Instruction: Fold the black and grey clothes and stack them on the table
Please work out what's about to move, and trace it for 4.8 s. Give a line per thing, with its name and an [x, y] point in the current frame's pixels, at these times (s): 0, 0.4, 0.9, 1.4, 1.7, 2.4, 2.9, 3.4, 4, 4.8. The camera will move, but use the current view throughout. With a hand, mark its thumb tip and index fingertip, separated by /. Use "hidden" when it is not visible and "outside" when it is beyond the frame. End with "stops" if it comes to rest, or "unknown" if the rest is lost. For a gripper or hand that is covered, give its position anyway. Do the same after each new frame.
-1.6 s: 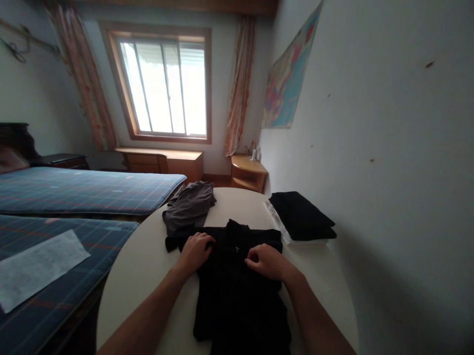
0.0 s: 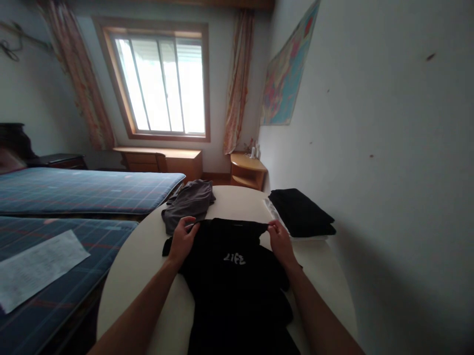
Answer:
black T-shirt with white LIFE print: [237, 291] [238, 293] [238, 291] [238, 290] [238, 290] [240, 286] [240, 282] [241, 283] [230, 261] [229, 244]
left hand: [200, 224]/[196, 221] [208, 244]/[211, 233] [192, 221]/[188, 221] [187, 221]/[184, 224] [200, 225]/[199, 216] [201, 232]/[200, 234] [199, 225]/[195, 209] [188, 245]/[178, 239] [191, 224]/[181, 207] [180, 221]/[174, 211]
right hand: [268, 226]/[264, 227] [270, 222]/[270, 222] [271, 224]/[273, 230] [274, 225]/[273, 227] [284, 218]/[276, 222] [265, 235]/[263, 232] [258, 234]/[257, 219] [264, 251]/[268, 236] [262, 233]/[264, 218] [282, 223]/[282, 220]

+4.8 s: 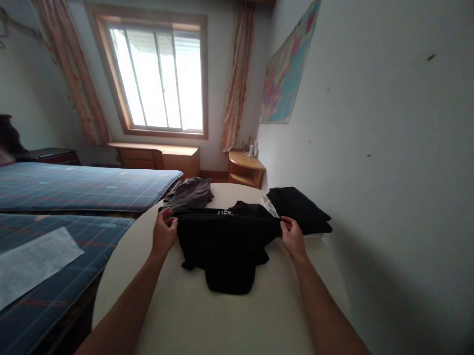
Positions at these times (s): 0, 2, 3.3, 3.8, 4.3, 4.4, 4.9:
black T-shirt with white LIFE print: [227, 242] [223, 232] [229, 230] [232, 229] [230, 230] stops
right hand: [281, 221]/[280, 218] [272, 228]/[265, 222] [292, 219]/[290, 219] [293, 224]/[290, 220] [284, 228]/[282, 225] [278, 228]/[276, 225] [288, 242]/[282, 240]

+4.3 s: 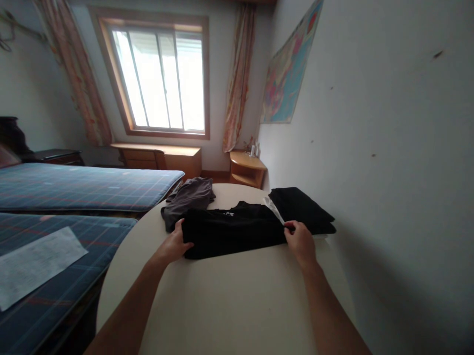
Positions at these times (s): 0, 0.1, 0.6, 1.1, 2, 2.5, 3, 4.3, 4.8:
black T-shirt with white LIFE print: [232, 231] [231, 231] [232, 233] [232, 236] [231, 238] stops
left hand: [191, 241]/[184, 219] [192, 239]/[183, 218] [188, 246]/[183, 222] [183, 257]/[184, 237] [177, 248]/[174, 239] [183, 255]/[186, 250] [195, 259]/[198, 261] [191, 268]/[193, 268] [191, 266]/[193, 267]
right hand: [287, 229]/[284, 225] [281, 229]/[278, 226] [291, 243]/[284, 241] [298, 251]/[291, 247] [297, 255]/[292, 251] [297, 267]/[294, 261] [251, 265]/[246, 262] [264, 271]/[260, 267] [272, 268]/[267, 262]

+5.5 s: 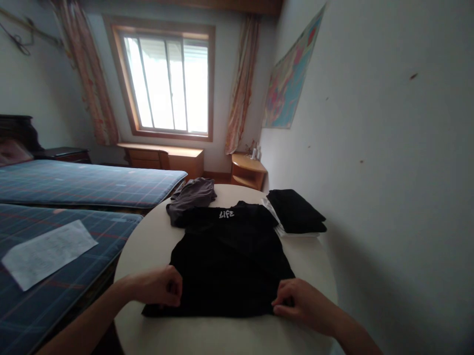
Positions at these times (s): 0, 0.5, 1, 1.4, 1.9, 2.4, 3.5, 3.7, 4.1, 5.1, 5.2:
black T-shirt with white LIFE print: [228, 259] [229, 271] [228, 272] [227, 266] [227, 258] stops
left hand: [177, 301]/[176, 305] [183, 312]/[186, 304] [182, 225]/[177, 216] [200, 216]/[195, 231] [199, 215]/[198, 210] [195, 201]/[201, 203] [184, 217]/[180, 224] [183, 223]/[182, 225] [182, 221]/[182, 218] stops
right hand: [276, 307]/[274, 312] [292, 332]/[282, 323] [270, 275]/[264, 258] [267, 260]/[267, 260] [256, 205]/[255, 202] [261, 206]/[258, 206] [262, 225]/[260, 222] [266, 225]/[261, 224] [270, 222]/[268, 216] [268, 235]/[268, 236] [271, 233]/[270, 235]

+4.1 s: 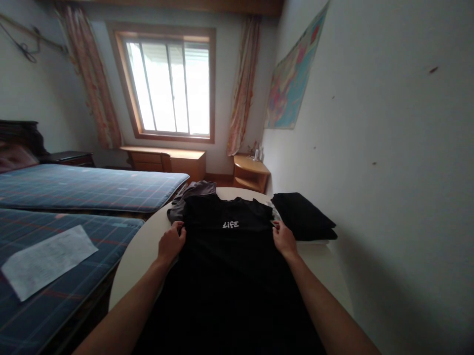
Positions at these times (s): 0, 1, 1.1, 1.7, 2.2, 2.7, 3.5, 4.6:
left hand: [183, 229]/[183, 225] [182, 232]/[185, 225] [182, 232]/[184, 225] [181, 231]/[183, 223] [181, 235]/[181, 223] [181, 235]/[180, 223] [183, 240]/[181, 232] [185, 238]/[180, 240]
right hand: [276, 228]/[273, 222] [274, 243]/[274, 244] [277, 241]/[276, 243] [285, 234]/[283, 234] [288, 240]/[281, 238] [283, 243]/[278, 239] [254, 258]/[253, 257] [179, 331]/[179, 311]

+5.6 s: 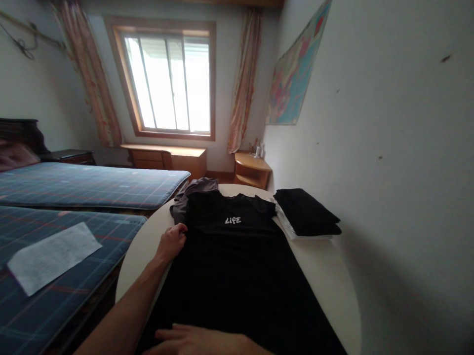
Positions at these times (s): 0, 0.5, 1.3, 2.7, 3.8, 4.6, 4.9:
black T-shirt with white LIFE print: [233, 266] [232, 267] [230, 270] [232, 269] [226, 274] [228, 264] [228, 263]
left hand: [182, 235]/[186, 231] [181, 238]/[190, 235] [204, 242]/[203, 230] [215, 242]/[211, 227] [205, 247]/[204, 230] [224, 232]/[222, 220] [224, 231]/[222, 221]
right hand: outside outside/[175, 328] [244, 252]/[245, 236] [253, 238]/[255, 228] [232, 282]/[232, 252] [247, 219]/[249, 213] [269, 208]/[266, 204]

